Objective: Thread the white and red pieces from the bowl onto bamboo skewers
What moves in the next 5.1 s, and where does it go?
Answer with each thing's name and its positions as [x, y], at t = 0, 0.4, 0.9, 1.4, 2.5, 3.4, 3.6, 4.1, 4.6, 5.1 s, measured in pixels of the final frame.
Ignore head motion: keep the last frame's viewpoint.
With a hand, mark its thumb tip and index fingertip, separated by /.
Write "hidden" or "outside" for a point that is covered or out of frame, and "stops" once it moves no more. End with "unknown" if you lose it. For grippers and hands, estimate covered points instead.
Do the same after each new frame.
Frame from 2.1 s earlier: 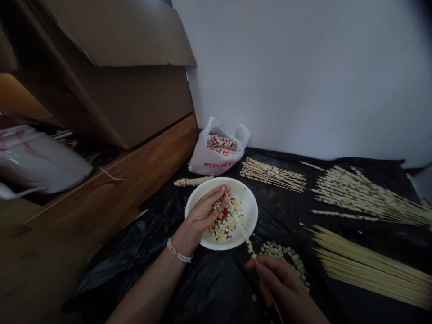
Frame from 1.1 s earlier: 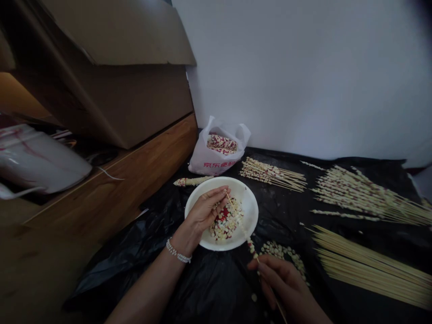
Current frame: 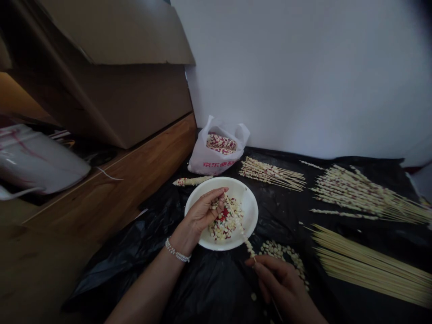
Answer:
handful of white and red pieces: [217, 205] [218, 208] [227, 221] [218, 204] [215, 203] [217, 205] stops
left hand: [225, 192]/[224, 189] [229, 194]/[227, 192] [241, 208]/[241, 206] [224, 200]/[225, 184] [219, 193]/[223, 186] [223, 192]/[222, 185] [222, 193]/[220, 182] [221, 196]/[219, 182] [223, 192]/[220, 181] [223, 191]/[224, 183]
right hand: [253, 260]/[241, 269] [255, 260]/[243, 269] [258, 255]/[248, 261] [257, 254]/[248, 261] [255, 258]/[244, 264] [252, 262]/[241, 271] stops

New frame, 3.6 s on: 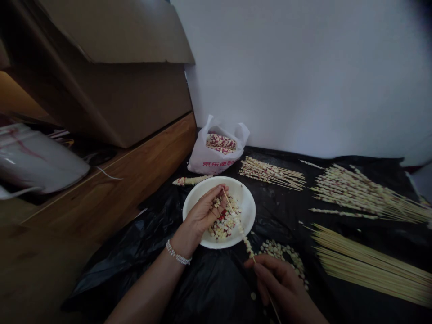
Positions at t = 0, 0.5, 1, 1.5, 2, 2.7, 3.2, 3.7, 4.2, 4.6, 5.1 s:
bamboo skewer with threaded pieces: [248, 247] [248, 247] [247, 247] [248, 247] [249, 247] [258, 241] [257, 242] [254, 245] stops
handful of white and red pieces: [216, 203] [215, 203] [216, 204] [218, 204] [219, 206] [229, 212] [218, 202] stops
left hand: [222, 192]/[220, 181] [220, 195]/[219, 181] [223, 191]/[220, 181] [223, 190]/[224, 182] [225, 192]/[226, 189] [234, 207]/[235, 191] [216, 192]/[224, 185] [220, 197]/[219, 184] [219, 192]/[223, 185] [218, 188]/[222, 186] [220, 192]/[221, 181]
right hand: [251, 260]/[241, 269] [252, 263]/[242, 272] [250, 262]/[241, 273] [252, 262]/[242, 271] [252, 259]/[241, 268] [260, 252]/[249, 258] [259, 254]/[248, 262] [256, 257]/[245, 265] [254, 258]/[244, 268] stops

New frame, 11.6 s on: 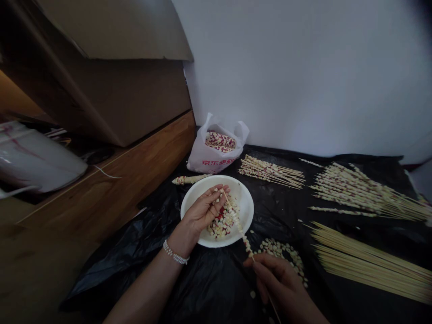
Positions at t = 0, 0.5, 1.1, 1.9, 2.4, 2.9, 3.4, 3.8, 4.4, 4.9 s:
handful of white and red pieces: [215, 201] [215, 203] [215, 203] [215, 203] [216, 206] [222, 214] [217, 201] stops
left hand: [220, 194]/[219, 181] [222, 194]/[219, 182] [221, 191]/[218, 180] [219, 187]/[220, 185] [223, 192]/[223, 191] [232, 202]/[231, 201] [221, 205]/[223, 183] [216, 189]/[221, 185] [221, 193]/[222, 185] [222, 192]/[221, 183]

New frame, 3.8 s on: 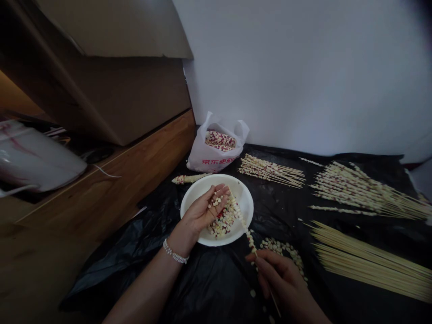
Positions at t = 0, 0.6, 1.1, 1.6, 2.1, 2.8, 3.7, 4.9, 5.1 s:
left hand: [216, 188]/[221, 184] [221, 192]/[221, 184] [222, 192]/[221, 182] [222, 191]/[222, 184] [223, 193]/[222, 186] [221, 189]/[220, 184] [224, 190]/[223, 190] [222, 194]/[223, 184] [219, 192]/[221, 187]
right hand: [254, 255]/[243, 263] [251, 256]/[242, 265] [249, 261]/[240, 271] [250, 260]/[240, 270] [248, 262]/[239, 273] [253, 259]/[242, 271] [252, 258]/[241, 268] [255, 251]/[245, 261] [256, 253]/[245, 262]

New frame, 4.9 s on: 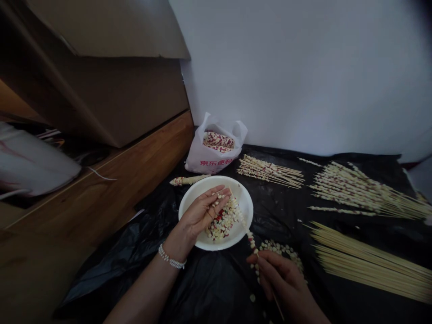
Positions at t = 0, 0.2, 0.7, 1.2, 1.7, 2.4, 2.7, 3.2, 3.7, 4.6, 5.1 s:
bamboo skewer with threaded pieces: [253, 245] [252, 245] [251, 246] [246, 250] [245, 251] stops
right hand: [255, 255]/[244, 265] [256, 257]/[245, 265] [254, 259]/[243, 268] [249, 265]/[239, 275] [249, 266]/[239, 278] [250, 269]/[241, 284] stops

